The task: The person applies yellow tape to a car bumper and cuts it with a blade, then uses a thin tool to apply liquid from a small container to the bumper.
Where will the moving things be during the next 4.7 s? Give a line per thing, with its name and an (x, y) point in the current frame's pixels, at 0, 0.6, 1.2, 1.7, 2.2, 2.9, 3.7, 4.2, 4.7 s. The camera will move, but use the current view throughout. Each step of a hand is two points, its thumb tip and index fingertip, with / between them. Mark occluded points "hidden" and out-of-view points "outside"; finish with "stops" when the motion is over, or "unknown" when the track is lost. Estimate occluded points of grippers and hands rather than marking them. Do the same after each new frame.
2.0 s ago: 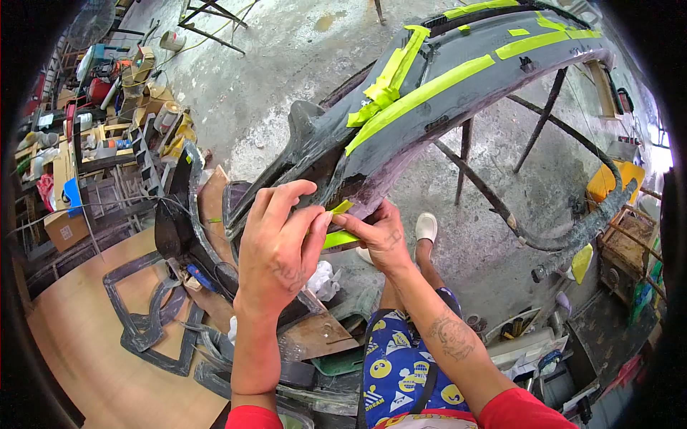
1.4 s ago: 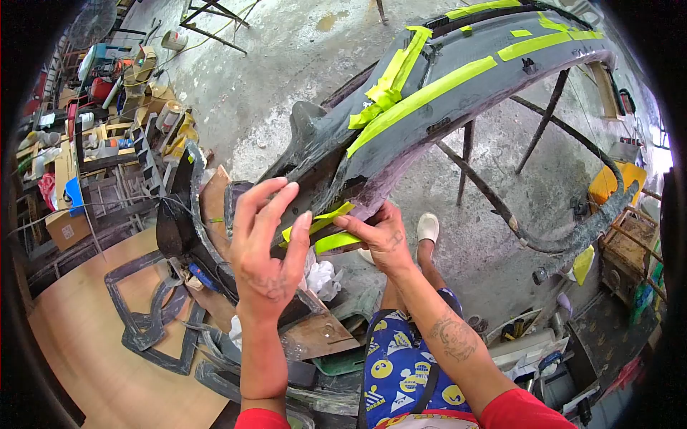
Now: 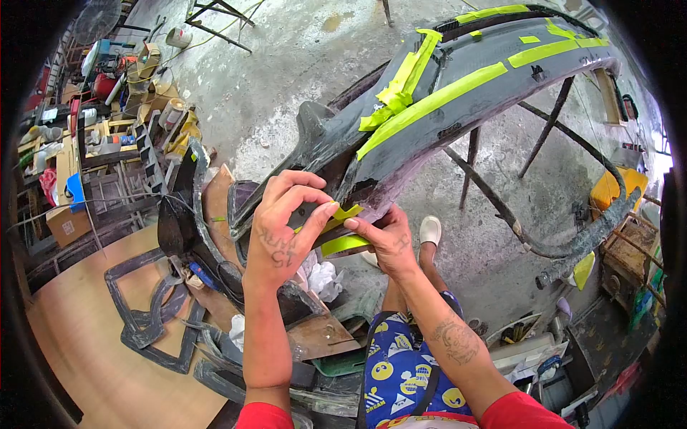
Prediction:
roll of yellow tape: (346, 246) (348, 246) (418, 297) (306, 312) (291, 305) stops
thin metal blade tool: hidden hidden (336, 342) (336, 342) (341, 339) (319, 365) (258, 346) (282, 271) (269, 211)
small clear plastic cup of yellowish liquid: hidden hidden (329, 329) (329, 329) (329, 329) (330, 327) (327, 317) (400, 266) (408, 264)
left hand: (331, 205)/(324, 199) (315, 211)/(308, 194) (291, 365)/(292, 362) (336, 351)/(337, 351) (329, 341)/(333, 342) (311, 366)/(314, 363) (228, 352)/(240, 344) (226, 273)/(245, 265) (214, 209)/(234, 198)
right hand: (350, 219)/(353, 203) (351, 222)/(354, 202) (402, 274)/(399, 265) (312, 331)/(308, 332) (322, 329)/(316, 323) (326, 333)/(320, 326) (315, 337)/(310, 316) (386, 287)/(401, 252) (396, 273)/(411, 246)

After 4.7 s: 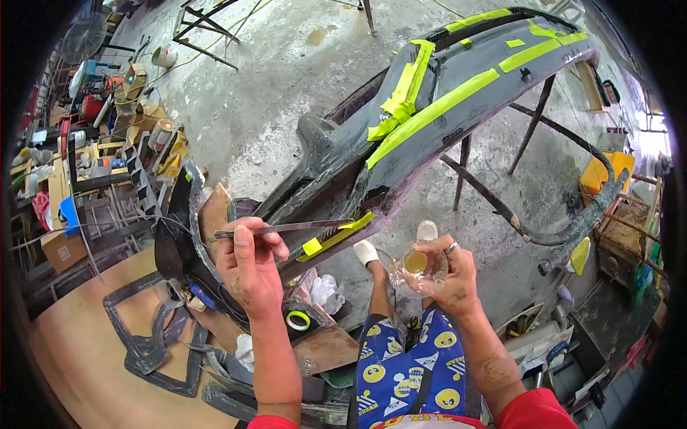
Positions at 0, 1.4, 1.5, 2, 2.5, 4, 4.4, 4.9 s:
thin metal blade tool: (286, 227) (292, 218) (290, 218) (280, 215) (273, 211) (270, 209) (258, 242) (313, 258)
small clear plastic cup of yellowish liquid: (415, 267) (400, 279) (400, 279) (399, 278) (393, 286) (387, 291) (385, 283) (380, 279)
left hand: (235, 228)/(252, 217) (268, 220)/(278, 212) (266, 219)/(279, 212) (259, 215)/(273, 208) (254, 211)/(270, 203) (248, 203)/(264, 199) (218, 240)/(243, 233) (292, 256)/(307, 249)
right hand: (406, 276)/(418, 250) (394, 281)/(402, 253) (393, 281)/(402, 254) (385, 278)/(398, 254) (371, 287)/(385, 262) (370, 288)/(379, 261) (367, 285)/(383, 259) (372, 284)/(384, 256)

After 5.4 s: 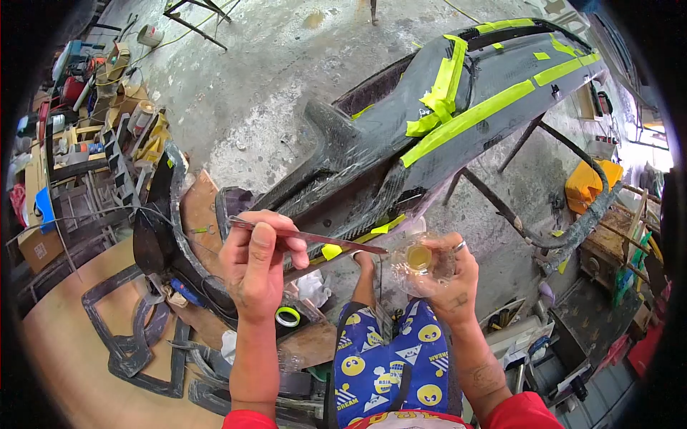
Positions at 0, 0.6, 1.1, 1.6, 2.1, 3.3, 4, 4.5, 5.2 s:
thin metal blade tool: (308, 236) (319, 201) (321, 201) (304, 208) (302, 215) (308, 296) (306, 261) (303, 257) (304, 250)
small clear plastic cup of yellowish liquid: (421, 265) (423, 273) (420, 275) (416, 277) (414, 284) (423, 280) (431, 278) stops
left hand: (262, 224)/(285, 221) (288, 195)/(301, 193) (297, 200)/(308, 194) (281, 208)/(294, 203) (279, 215)/(294, 206) (267, 297)/(279, 292) (272, 268)/(286, 258) (269, 263)/(281, 253) (269, 257)/(279, 247)
right hand: (405, 269)/(424, 243) (408, 278)/(428, 252) (404, 278)/(423, 253) (399, 282)/(417, 256) (398, 289)/(415, 262) (417, 289)/(424, 260) (426, 287)/(429, 259) stops

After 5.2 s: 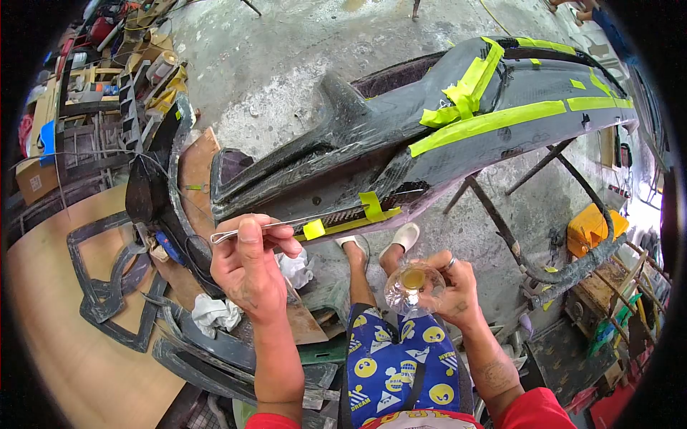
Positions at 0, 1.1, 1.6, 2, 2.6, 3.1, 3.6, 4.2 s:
thin metal blade tool: (283, 223) (282, 248) (307, 255) (286, 260) (288, 260) (272, 314) (310, 293) (291, 245)
small clear plastic cup of yellowish liquid: (414, 289) (412, 290) (413, 291) (414, 294) (412, 296) (405, 284) (379, 280) (417, 250)
left hand: (243, 223)/(258, 214) (273, 254)/(278, 235) (300, 275)/(294, 249) (260, 278)/(265, 258) (263, 274)/(267, 255) (225, 330)/(237, 305) (292, 298)/(300, 286) (244, 247)/(259, 232)
right hand: (407, 294)/(418, 267) (407, 294)/(415, 268) (406, 296)/(414, 271) (407, 299)/(416, 273) (404, 305)/(414, 275) (399, 296)/(409, 264) (381, 286)/(392, 255) (401, 261)/(423, 235)

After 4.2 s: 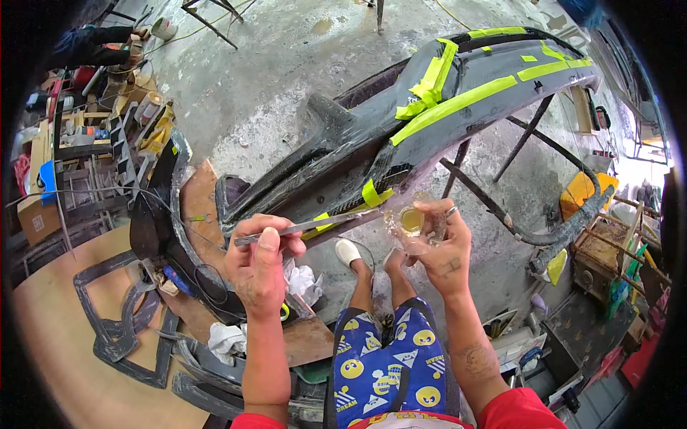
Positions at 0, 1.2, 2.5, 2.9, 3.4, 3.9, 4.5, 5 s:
thin metal blade tool: (307, 225) (322, 219) (297, 225) (292, 229) (312, 253) (289, 235) (289, 224) (280, 232)
small clear plastic cup of yellowish liquid: (412, 222) (425, 239) (406, 244) (401, 244) (382, 247) (395, 234) (405, 238) (405, 238)
left hand: (268, 231)/(279, 219) (303, 227)/(308, 212) (274, 230)/(280, 221) (272, 234)/(276, 224) (291, 254)/(299, 245) (254, 233)/(265, 229) (267, 228)/(274, 220) (261, 235)/(267, 225)
right hand: (400, 233)/(415, 209) (413, 247)/(427, 224) (394, 250)/(409, 227) (389, 250)/(404, 227) (379, 255)/(391, 227) (383, 244)/(398, 217) (395, 245)/(410, 220) (392, 244)/(407, 222)

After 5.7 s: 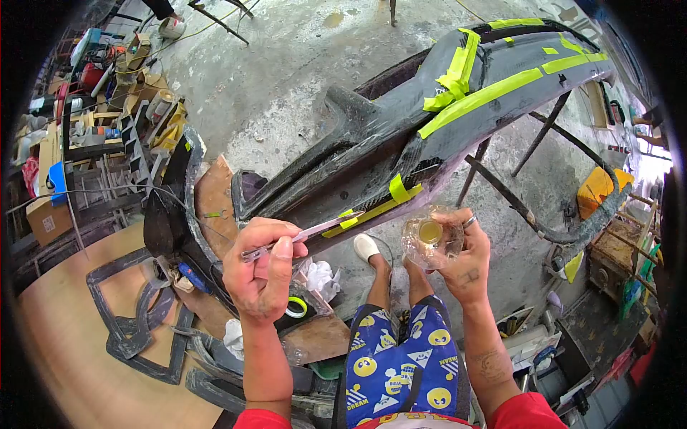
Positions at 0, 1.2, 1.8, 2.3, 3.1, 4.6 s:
thin metal blade tool: (303, 235) (298, 240) (286, 246) (290, 256) (297, 226) (300, 222)
small clear plastic cup of yellowish liquid: (432, 238) (431, 240) (425, 244) (422, 254) (430, 251) (428, 253)
left hand: (284, 239)/(290, 228) (285, 243)/(291, 232) (251, 247)/(262, 241) (248, 253)/(260, 254) (260, 224)/(271, 222) (264, 222)/(275, 219)
right hand: (419, 244)/(435, 219) (419, 247)/(435, 222) (415, 250)/(430, 224) (412, 262)/(425, 236) (417, 258)/(434, 235) (416, 258)/(433, 234)

